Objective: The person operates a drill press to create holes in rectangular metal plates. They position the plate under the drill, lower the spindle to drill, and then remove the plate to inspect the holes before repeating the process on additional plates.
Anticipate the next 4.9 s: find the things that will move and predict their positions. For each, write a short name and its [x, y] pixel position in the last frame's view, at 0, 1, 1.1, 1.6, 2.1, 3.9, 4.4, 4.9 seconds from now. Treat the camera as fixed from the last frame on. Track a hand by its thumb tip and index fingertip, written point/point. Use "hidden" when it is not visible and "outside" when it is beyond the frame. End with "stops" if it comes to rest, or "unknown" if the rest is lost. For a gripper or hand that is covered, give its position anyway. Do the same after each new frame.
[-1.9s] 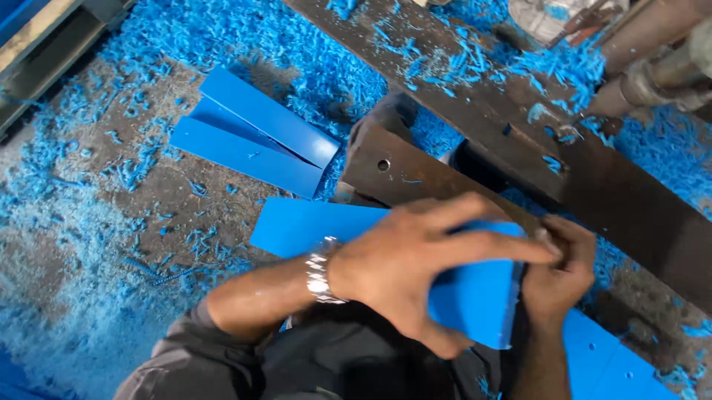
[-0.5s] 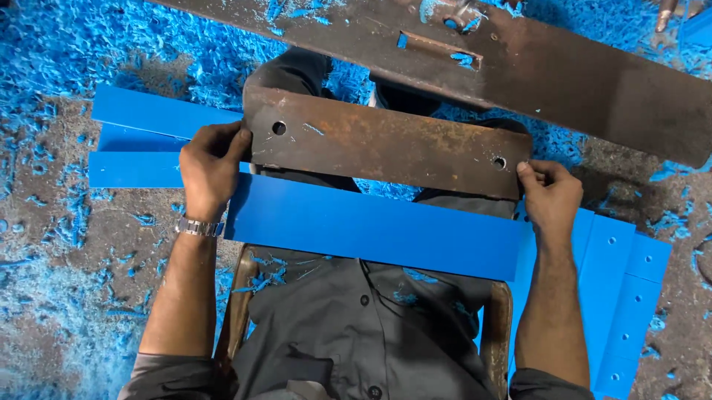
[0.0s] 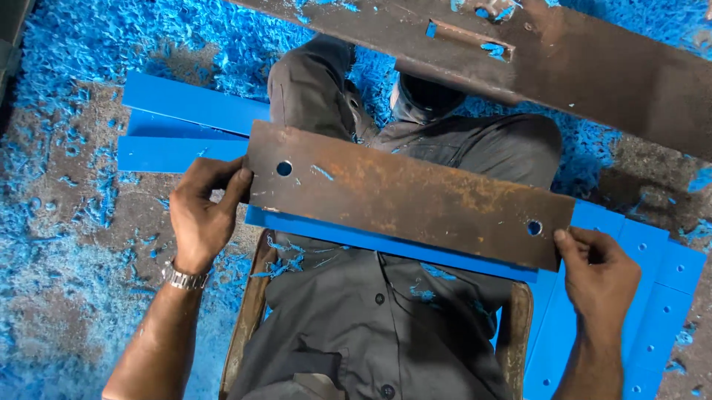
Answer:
rusty metal plate with two holes: [407, 198] [398, 224] [396, 221] [384, 214] [344, 104] [369, 38] [369, 41] [371, 46]
left hand: [245, 173]/[239, 160] [271, 210]/[262, 186] [314, 231]/[311, 194] [375, 257]/[416, 196] [345, 159]/[364, 84] [393, 94]/[406, 11] [450, 67]/outside [450, 73]/outside
right hand: [562, 233]/[573, 234] [548, 257]/[567, 249] [546, 259]/[553, 261] [525, 241]/[526, 240] [495, 104]/[500, 100] outside outside [665, 70]/[700, 47]

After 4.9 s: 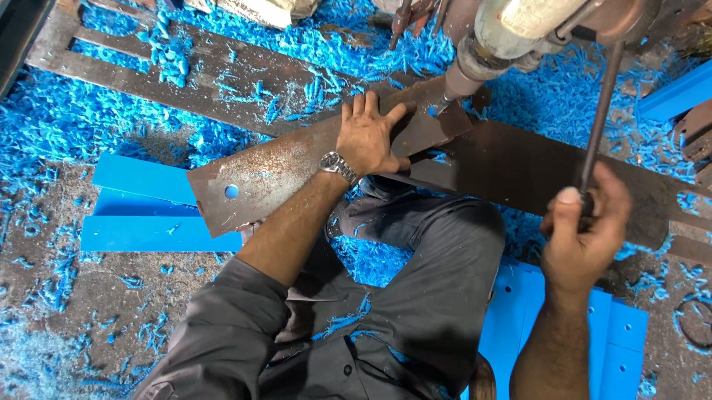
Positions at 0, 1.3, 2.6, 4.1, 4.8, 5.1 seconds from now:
drill press feed handle: [602, 113] [577, 107] [565, 102] [560, 88] [564, 78] [567, 66]
right hand: [567, 191]/[591, 174] [527, 168]/[535, 173] [513, 154]/[524, 162] [510, 123]/[525, 126] [514, 101]/[537, 101] [521, 87]/[550, 77]

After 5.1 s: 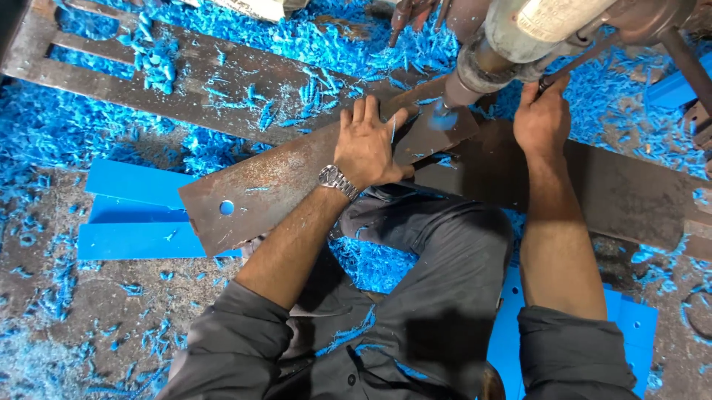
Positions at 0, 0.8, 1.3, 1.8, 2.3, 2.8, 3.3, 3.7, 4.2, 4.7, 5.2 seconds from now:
drill press feed handle: [581, 60] [610, 51] [651, 85] [646, 59] [641, 62] [636, 64] [625, 64] [624, 65] [623, 68] [622, 67] [612, 66]
right hand: [529, 82]/[561, 70] [525, 50]/[552, 24] outside/[664, 54] [626, 59]/[611, 90] [623, 62]/[607, 99] [620, 77]/[601, 99] [609, 72]/[594, 90] [606, 78]/[591, 98] [607, 78]/[592, 96] [606, 76]/[592, 88] [596, 58]/[586, 70]

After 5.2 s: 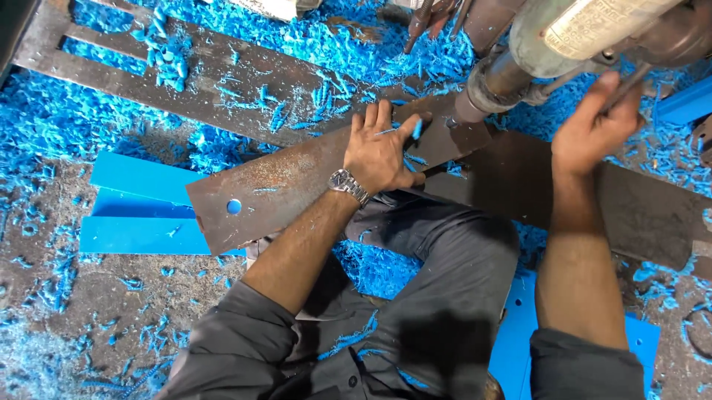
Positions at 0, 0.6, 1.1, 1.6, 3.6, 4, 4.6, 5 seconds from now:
rusty metal plate with two holes: [339, 169] [341, 169] [341, 169] [343, 171] hidden [291, 212] [323, 223] [295, 225]
drill press feed handle: [626, 87] [635, 101] [634, 110] [632, 118] hidden hidden [612, 73] [612, 73]
left hand: [419, 183]/[419, 114] [418, 181]/[424, 115] [418, 183]/[425, 117] [421, 190]/[429, 125] unknown
right hand: [611, 78]/[600, 89] [600, 128]/[599, 150] unknown

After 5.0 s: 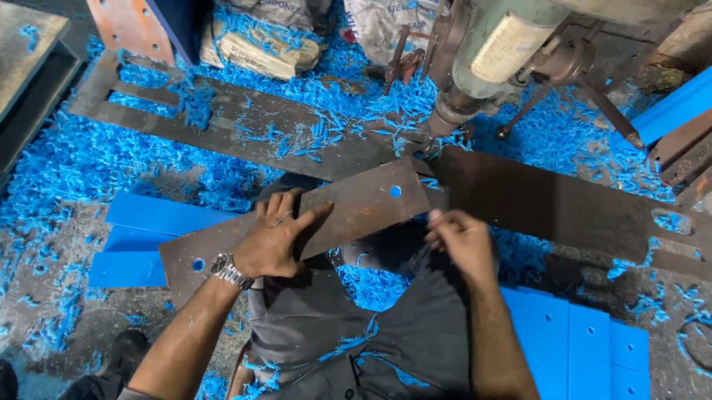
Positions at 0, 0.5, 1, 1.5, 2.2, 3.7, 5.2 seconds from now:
rusty metal plate with two holes: [297, 229] [300, 227] [330, 198] [342, 188] stops
drill press feed handle: [545, 91] [545, 131] [599, 67] [602, 121] [565, 139] [552, 136] [544, 131]
left hand: [304, 273]/[332, 202] [350, 248]/[368, 192] [379, 218]/[394, 160] [397, 200]/[403, 146] [402, 200]/[403, 147] stops
right hand: [438, 213]/[436, 219] [508, 190]/[524, 178] [664, 174]/[647, 167] [643, 175]/[630, 167] [544, 198]/[553, 191] [515, 189]/[527, 194] [505, 168]/[521, 167]

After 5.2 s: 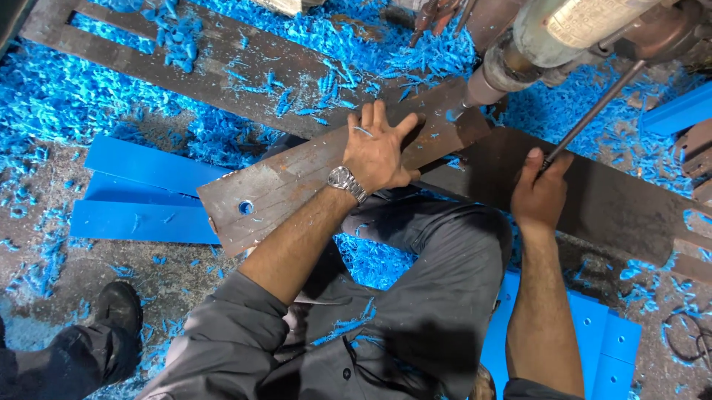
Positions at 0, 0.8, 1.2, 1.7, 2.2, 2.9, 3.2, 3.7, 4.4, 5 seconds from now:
drill press feed handle: [592, 113] [585, 96] [586, 84] [589, 71] [633, 92] [651, 83] [653, 84] [651, 82] [632, 85] [623, 89]
right hand: [535, 151]/[551, 150] [533, 121]/[557, 124] [537, 100]/[571, 101] [547, 77]/[562, 63] [555, 30]/[562, 25] [624, 82]/[619, 106] [635, 86]/[617, 118] [632, 93]/[612, 117] [620, 89]/[602, 109] [608, 76]/[606, 78]

